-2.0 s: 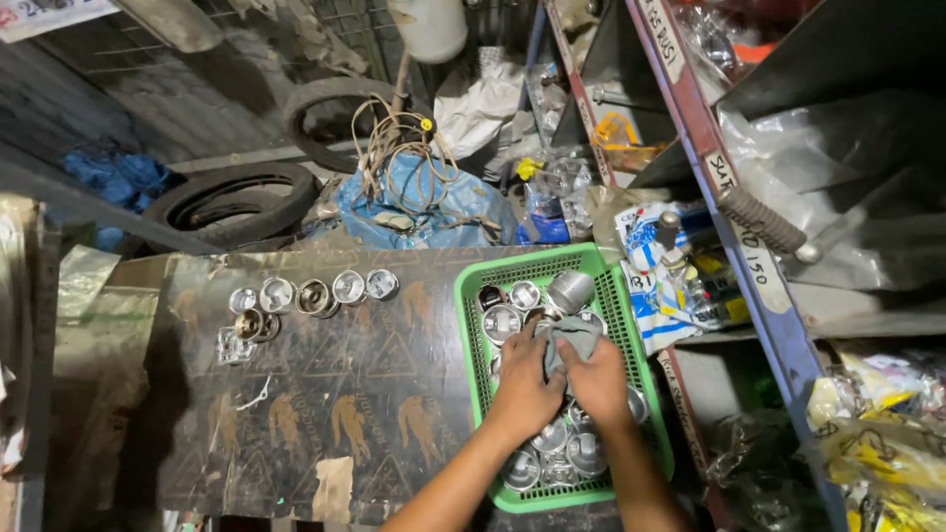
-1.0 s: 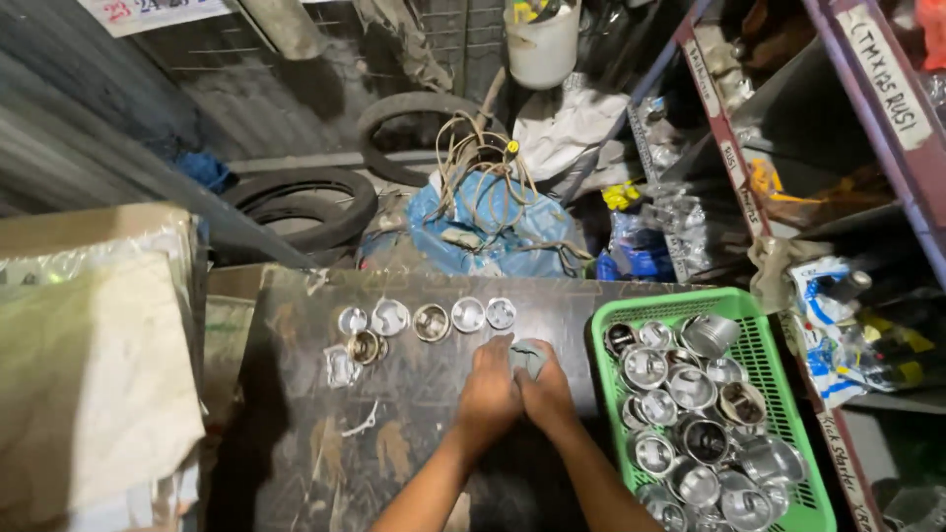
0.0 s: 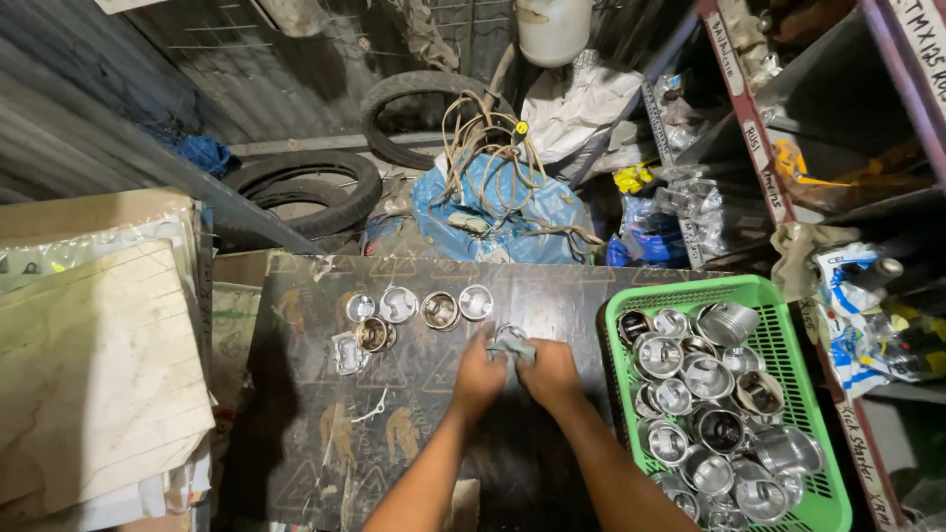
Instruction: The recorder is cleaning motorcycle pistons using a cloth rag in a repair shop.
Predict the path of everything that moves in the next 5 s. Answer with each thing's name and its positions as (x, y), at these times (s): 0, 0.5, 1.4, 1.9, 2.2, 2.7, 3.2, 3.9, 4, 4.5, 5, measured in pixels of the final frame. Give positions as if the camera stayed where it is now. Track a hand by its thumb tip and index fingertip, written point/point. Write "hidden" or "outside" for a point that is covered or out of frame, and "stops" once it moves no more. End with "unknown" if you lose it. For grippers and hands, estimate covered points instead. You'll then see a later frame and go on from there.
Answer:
grey-green cloth rag: (511, 352) (557, 342) (509, 401) (502, 432) (528, 399) (516, 470) (528, 475) (522, 482) (514, 478) (515, 484) (533, 463)
silver piston: (508, 337) (509, 349) (489, 391) (471, 428) (488, 428) (467, 486) (467, 481) (446, 525) (442, 531) (451, 522) outside
left hand: (504, 357)/(496, 327) (496, 324)/(522, 314) (497, 367)/(503, 365) (475, 491)/(473, 401) outside/(488, 461) outside/(471, 495) outside/(478, 466) outside/(448, 472) outside/(447, 478) outside/(461, 511) outside/(474, 531)
right hand: (519, 360)/(519, 351) (561, 338)/(564, 323) (519, 409)/(523, 391) (497, 426)/(494, 413) (522, 421)/(525, 407) (494, 501)/(501, 465) (528, 457)/(517, 441) (520, 502)/(509, 466) (500, 502)/(494, 462) (492, 521)/(496, 440) (530, 475)/(524, 454)

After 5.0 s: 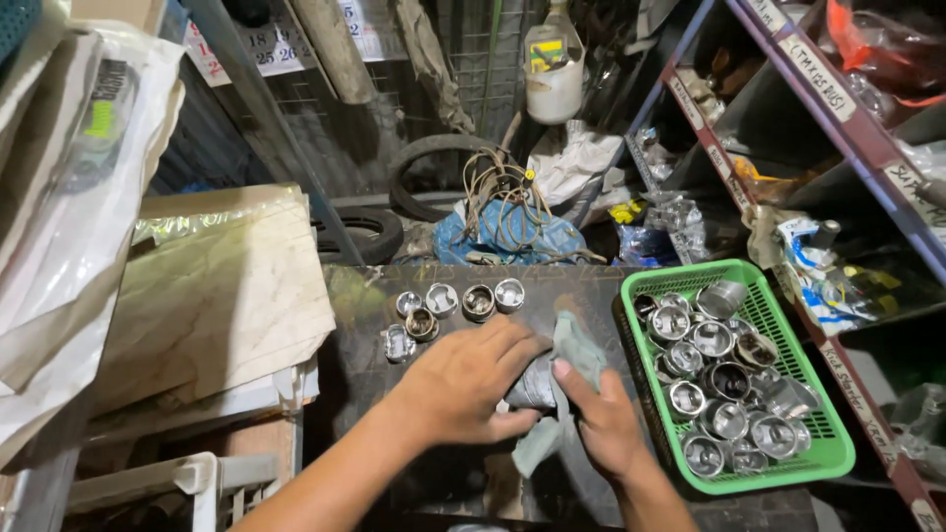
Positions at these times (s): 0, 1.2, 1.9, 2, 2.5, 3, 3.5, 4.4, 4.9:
grey-green cloth rag: (569, 372) (590, 394) (571, 399) (567, 402) (562, 396) (562, 398) (565, 406) (597, 401) (641, 408)
silver piston: (532, 384) (545, 418) (529, 419) (526, 422) hidden hidden hidden (556, 416) (563, 397)
left hand: (532, 410)/(545, 342) (566, 436)/(594, 365) (537, 441)/(593, 304) (543, 442)/(576, 401) (544, 448)/(578, 381) (549, 443)/(560, 399) (541, 451)/(532, 418) (565, 445)/(600, 361) (568, 427)/(577, 374)
right hand: (568, 374)/(560, 374) (570, 404)/(573, 376) (547, 439)/(572, 311) (546, 446)/(550, 330) (540, 417)/(534, 381) (537, 426)/(535, 376) (540, 432)/(530, 390) (601, 390)/(571, 370) (683, 389)/(663, 372)

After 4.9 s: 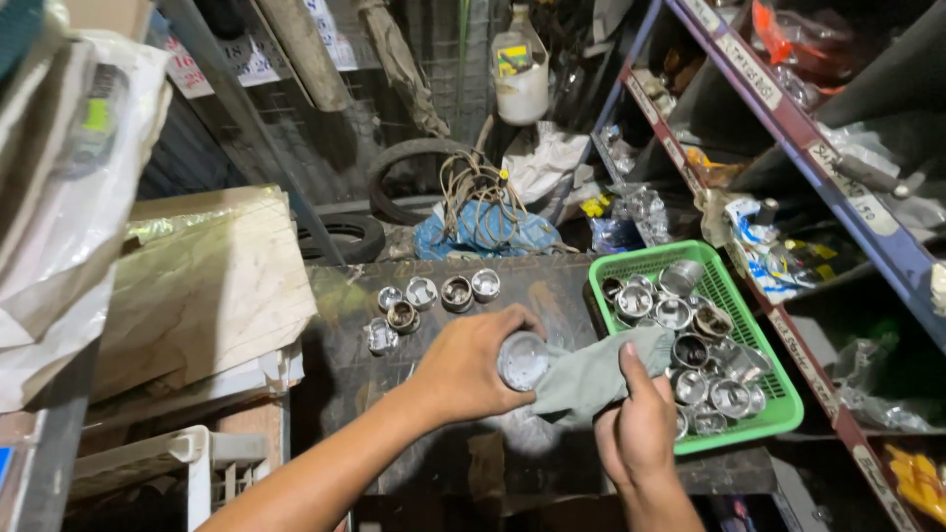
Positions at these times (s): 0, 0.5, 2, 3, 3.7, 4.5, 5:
grey-green cloth rag: (599, 375) (611, 369) (531, 327) (547, 337) (562, 381) (692, 343) (704, 338)
silver piston: (523, 362) (518, 359) (499, 355) (507, 365) (526, 401) (660, 365) (688, 361)
left hand: (528, 389)/(533, 341) (526, 383)/(535, 337) (515, 357)/(507, 307) (514, 351)/(520, 317) (549, 399)/(553, 358) (712, 382)/(681, 333) (733, 381)/(703, 323)
right hand: (633, 355)/(617, 343) (692, 369)/(651, 349) (523, 348)/(510, 331) (518, 359)/(517, 317) (539, 413)/(538, 352) (686, 375)/(665, 324) (706, 366)/(681, 331)

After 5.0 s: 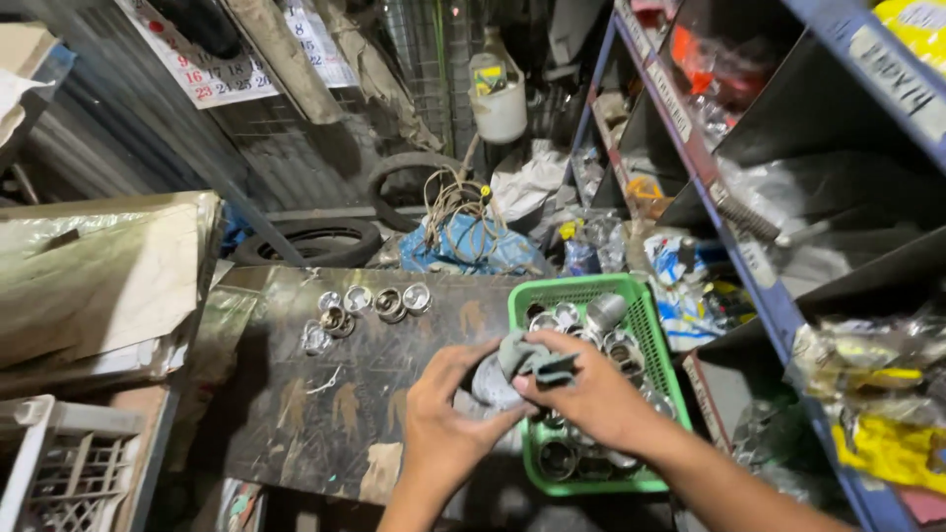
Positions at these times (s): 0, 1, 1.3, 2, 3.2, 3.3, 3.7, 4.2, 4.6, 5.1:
grey-green cloth rag: (532, 362) (560, 389) (575, 356) (508, 382) (560, 382) (546, 386) (557, 367) (552, 379) (540, 378) (556, 375)
silver piston: (497, 383) (518, 405) (527, 391) (496, 392) (549, 411) (550, 411) (552, 412) hidden hidden hidden
left hand: (528, 408)/(498, 346) (544, 439)/(521, 365) (552, 425)/(526, 352) (483, 368)/(506, 364) (512, 354)/(544, 367) (508, 349)/(531, 363) (509, 344)/(541, 352) (505, 354)/(541, 351) (514, 357)/(535, 348) (501, 353)/(538, 362)
right hand: (522, 390)/(517, 353) (551, 420)/(531, 381) (554, 375)/(542, 375) (503, 399)/(490, 363) (547, 396)/(534, 362) (551, 419)/(528, 365) (541, 380)/(532, 352) (537, 389)/(539, 375) (521, 411)/(521, 352) (537, 397)/(531, 360)

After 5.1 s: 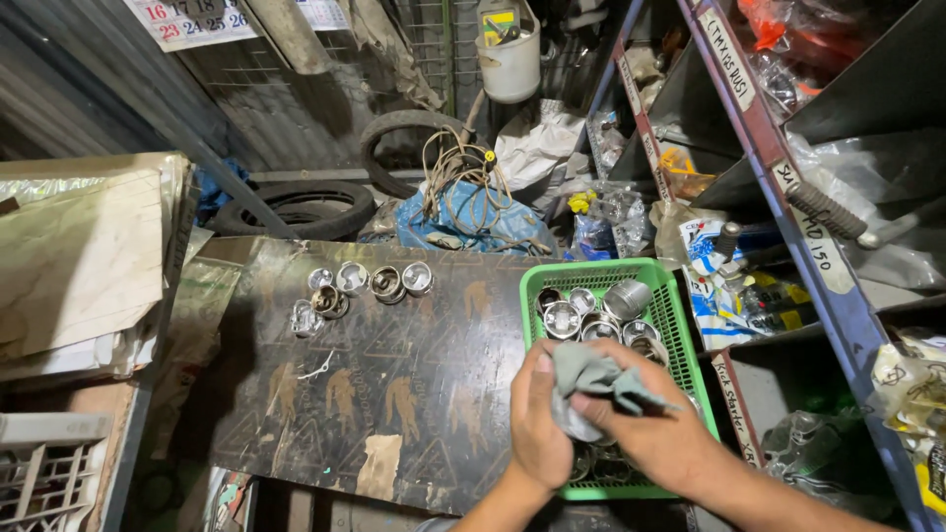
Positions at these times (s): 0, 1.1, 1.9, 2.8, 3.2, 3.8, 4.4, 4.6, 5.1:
grey-green cloth rag: (599, 384) (590, 379) (593, 386) (601, 350) (620, 343) (640, 316) (606, 342) (608, 339) (598, 325)
silver piston: hidden hidden hidden (558, 362) (549, 346) (585, 322) (586, 316) (589, 319) (585, 295)
left hand: (541, 362)/(580, 370) (550, 356)/(576, 346) (550, 375)/(583, 345) (591, 387)/(565, 325) (582, 374)/(552, 317) (611, 359)/(585, 296) (599, 324)/(583, 305) (592, 320)/(597, 302) (576, 315)/(569, 273)
right hand: (577, 409)/(569, 365) (595, 382)/(573, 376) (580, 396)/(561, 379) (594, 383)/(592, 320) (640, 378)/(607, 319) (636, 323)/(626, 290) (592, 328)/(598, 354) (596, 318)/(608, 346) (586, 314)/(603, 339)

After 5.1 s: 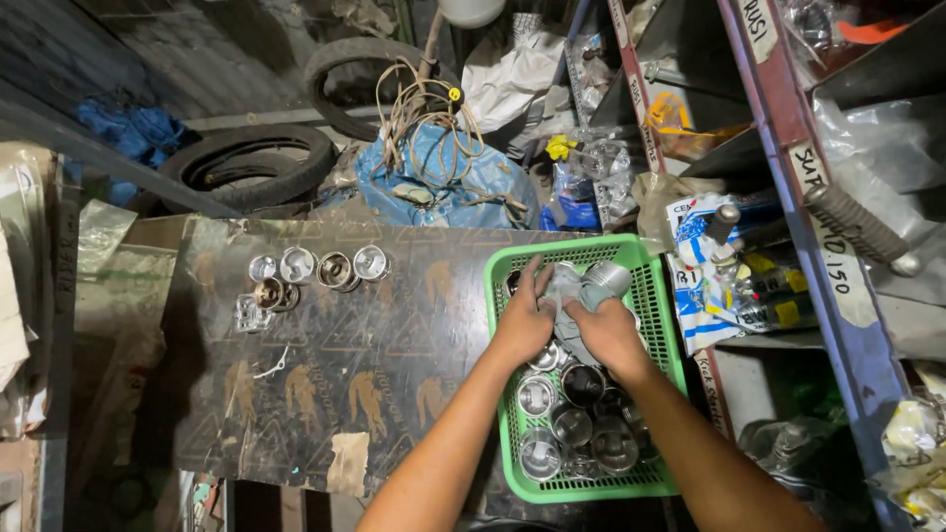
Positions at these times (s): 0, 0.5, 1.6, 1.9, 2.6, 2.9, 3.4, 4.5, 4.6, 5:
grey-green cloth rag: (578, 313) (466, 317) (417, 346) (468, 368) (573, 448) (569, 433) (582, 448) (603, 453) stops
silver piston: (370, 263) (370, 263) (398, 328) (430, 372) (528, 426) (525, 429) (546, 423) (561, 443) (559, 438) (565, 444)
left hand: (552, 309)/(544, 257) (441, 306)/(443, 288) (379, 315)/(404, 315) (416, 341)/(435, 328) (534, 444)/(542, 391) (535, 466)/(539, 393) (564, 453)/(576, 397) (566, 459)/(551, 392) (562, 449)/(550, 384) (572, 454)/(557, 388)
right hand: (564, 304)/(584, 325) (457, 310)/(464, 297) (403, 350)/(401, 329) (515, 357)/(478, 329) (605, 466)/(570, 441) (594, 451)/(596, 419) (587, 437)/(578, 407) (597, 460)/(543, 411) (590, 456)/(547, 399) (558, 483)/(555, 418)

